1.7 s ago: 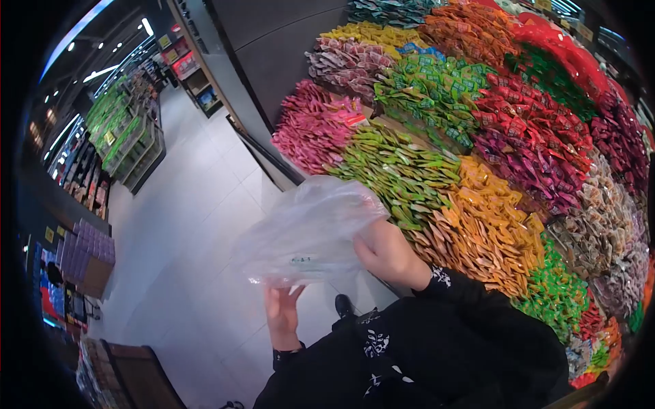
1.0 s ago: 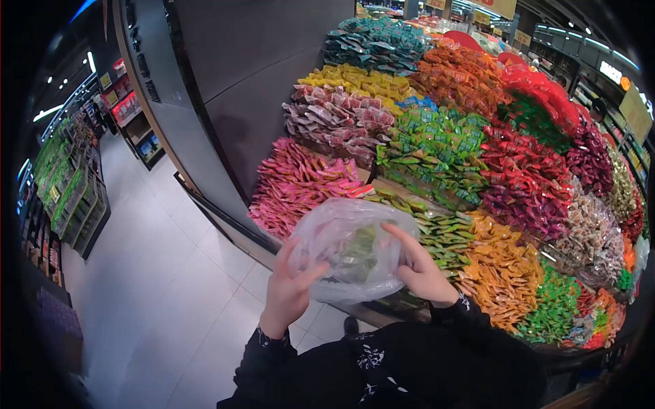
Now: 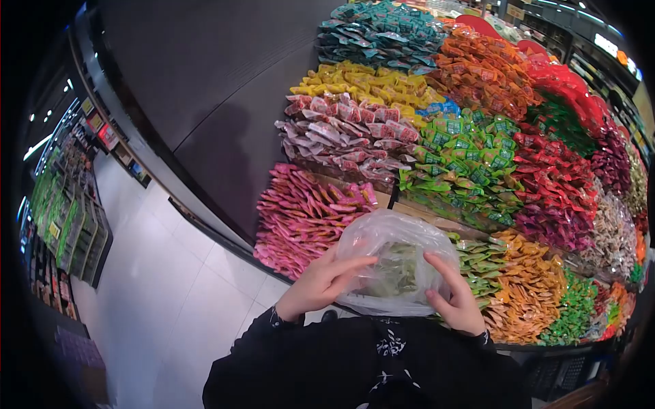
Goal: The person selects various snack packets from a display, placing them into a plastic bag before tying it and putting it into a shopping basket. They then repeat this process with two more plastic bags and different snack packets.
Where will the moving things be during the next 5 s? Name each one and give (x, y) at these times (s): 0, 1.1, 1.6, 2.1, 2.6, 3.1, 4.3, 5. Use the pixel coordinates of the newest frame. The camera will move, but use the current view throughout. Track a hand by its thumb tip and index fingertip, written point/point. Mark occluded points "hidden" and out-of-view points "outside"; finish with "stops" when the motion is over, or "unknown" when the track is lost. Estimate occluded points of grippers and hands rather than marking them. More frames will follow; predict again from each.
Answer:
clear plastic bag: (394, 264) (371, 74) (375, 74) (371, 79) (371, 75) (377, 74) (385, 79) (386, 80)
handful of teal snack packets: hidden hidden (343, 9) (346, 14) (360, 12) hidden (380, 65) (381, 67)
left hand: (348, 274)/(372, 257) (319, 51)/(339, 31) (343, 61)/(360, 54) (344, 64)/(362, 57) (351, 60)/(360, 56) (350, 64)/(360, 56) (359, 64)/(359, 60) (359, 64)/(358, 51)
right hand: (430, 293)/(427, 254) (422, 79)/(405, 45) (346, 12)/(347, 2) (354, 19)/(349, 15) (363, 11)/outside outside (376, 22)/(377, 9) (381, 27)/(379, 13)

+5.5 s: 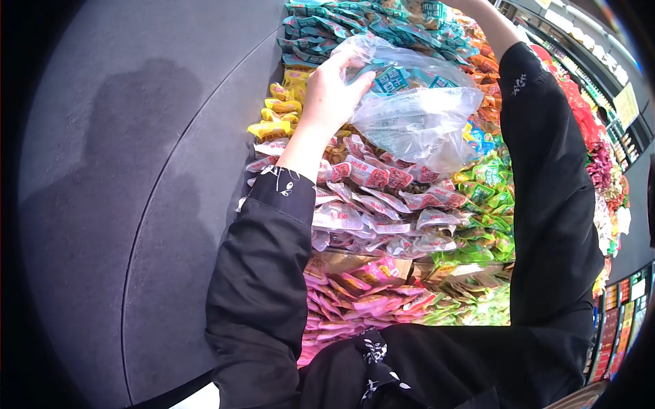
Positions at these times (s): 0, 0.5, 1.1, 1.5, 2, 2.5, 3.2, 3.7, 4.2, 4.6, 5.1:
clear plastic bag: (414, 107) (412, 118) (428, 131) (547, 220) outside (537, 406) (567, 372) (586, 345) (542, 287) (533, 308) (537, 313)
handful of teal snack packets: (407, 86) (408, 128) (422, 137) (520, 235) outside outside (552, 392) (571, 365) (528, 315) (526, 325) (527, 329)
handful of teal snack packets: (428, 10) (378, 53) (424, 101) (528, 159) outside outside (552, 388) (569, 359) (533, 295) (523, 316) (527, 319)
left hand: (369, 76)/(365, 57) (351, 74)/(358, 55) (385, 44)/(392, 36) (576, 100)/(587, 26) outside/(491, 378) outside/(542, 386) (570, 391)/(585, 356) (584, 360)/(593, 312) (535, 293)/(521, 252) (523, 328)/(520, 290) (508, 314)/(501, 307)
right hand: outside (398, 69)/(378, 36) (481, 95)/(489, 48) (637, 174)/(635, 107) outside/(561, 405) outside/(566, 371) (563, 374)/(564, 350) (602, 339)/(594, 320) (586, 244)/(583, 225) (548, 296)/(548, 266) (576, 273)/(566, 288)

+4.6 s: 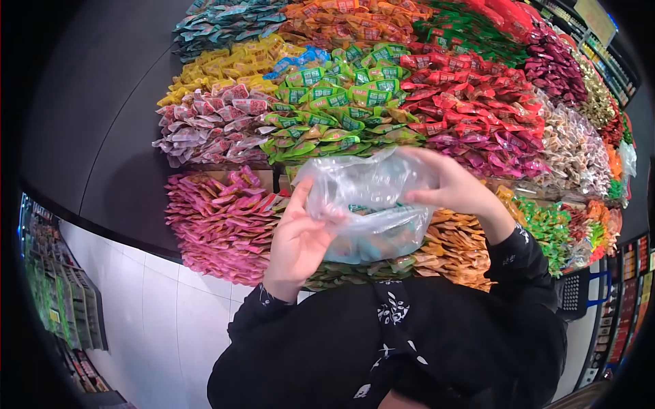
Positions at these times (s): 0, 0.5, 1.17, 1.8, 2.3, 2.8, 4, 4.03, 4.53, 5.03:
clear plastic bag: (366, 207) (381, 217) (375, 5) (361, 44) (362, 54) stops
handful of teal snack packets: (370, 235) (376, 243) (375, 34) (364, 51) (367, 48) stops
handful of teal snack packets: (368, 223) (380, 229) (374, 25) (363, 44) stops
left hand: (320, 221)/(319, 173) (326, 211)/(333, 207) outside (352, 57)/(357, 27) (345, 53)/(350, 41) outside outside outside outside unknown
right hand: (408, 196)/(399, 154) (445, 155)/(422, 177) outside (391, 46)/(376, 25) (392, 56)/(377, 31) outside outside outside outside unknown

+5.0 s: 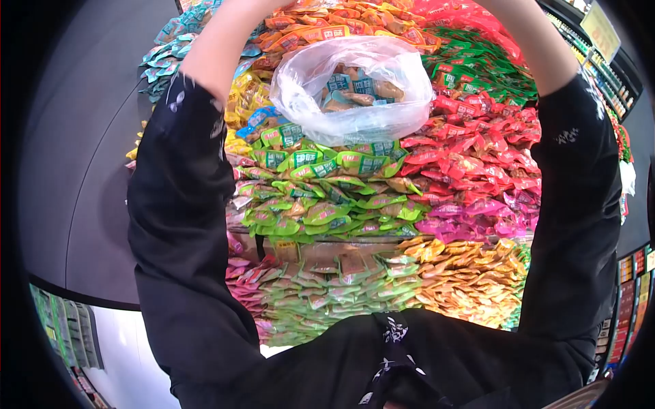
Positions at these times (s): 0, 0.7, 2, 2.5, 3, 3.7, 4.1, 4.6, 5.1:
clear plastic bag: (351, 90) (351, 90) (344, 95) (352, 88) (405, 225) (503, 387) (557, 368) (582, 319) (587, 290)
handful of orange snack packets: hidden (333, 59) (314, 97) (351, 100) (379, 318) (536, 407) outside (590, 363) (606, 320)

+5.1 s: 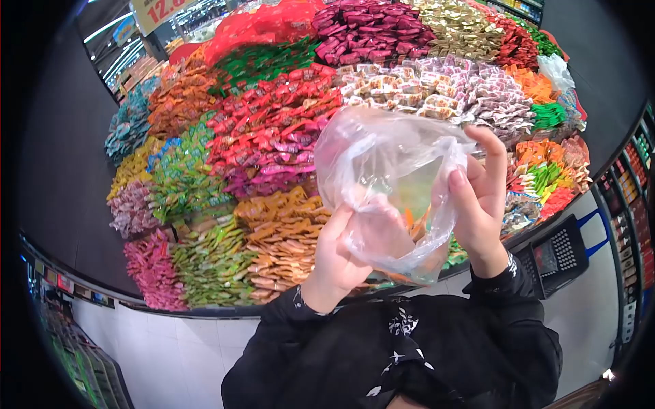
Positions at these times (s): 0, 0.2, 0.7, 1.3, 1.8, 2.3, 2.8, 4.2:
clear plastic bag: (394, 194) (379, 186) (403, 196) (431, 209) (425, 156) (408, 174) (420, 168) (418, 182)
handful of orange snack packets: (411, 223) (395, 212) (449, 221) (473, 226) (449, 164) (421, 176) (427, 171) (430, 179)
left hand: (341, 200)/(360, 196) (328, 196)/(334, 203) (361, 201)/(379, 207) (457, 191)/(464, 192) (422, 158)/(423, 158) (391, 173)/(376, 160) (416, 171)/(414, 151) (363, 6)/outside
right hand: (450, 175)/(454, 141) (447, 177)/(442, 154) (468, 164)/(477, 176) (486, 206)/(472, 181) (482, 144)/(481, 117) (455, 148)/(448, 132) (456, 156)/(453, 134) (382, 6)/outside

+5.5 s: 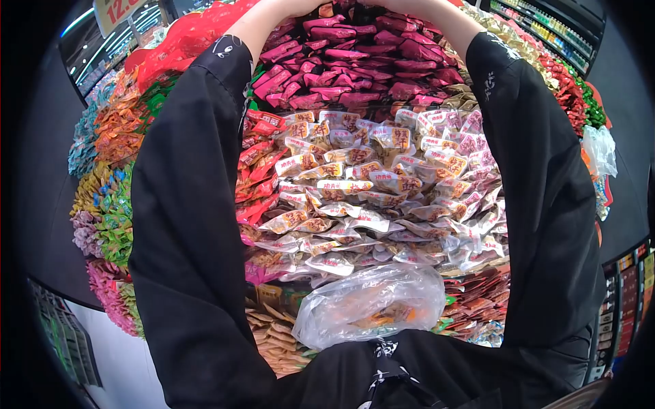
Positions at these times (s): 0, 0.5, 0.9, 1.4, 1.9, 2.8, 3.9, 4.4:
clear plastic bag: (368, 305) (368, 305) (368, 305) (368, 305) (368, 305) (372, 317) (370, 320) (365, 287)
handful of orange snack packets: (387, 315) (387, 315) (387, 315) (387, 315) (387, 315) (387, 315) (378, 372) (380, 334)
handful of magenta and black snack packets: (345, 6) (349, 3) (372, 54) (433, 367) (381, 361) (350, 333) (370, 338) (376, 312)

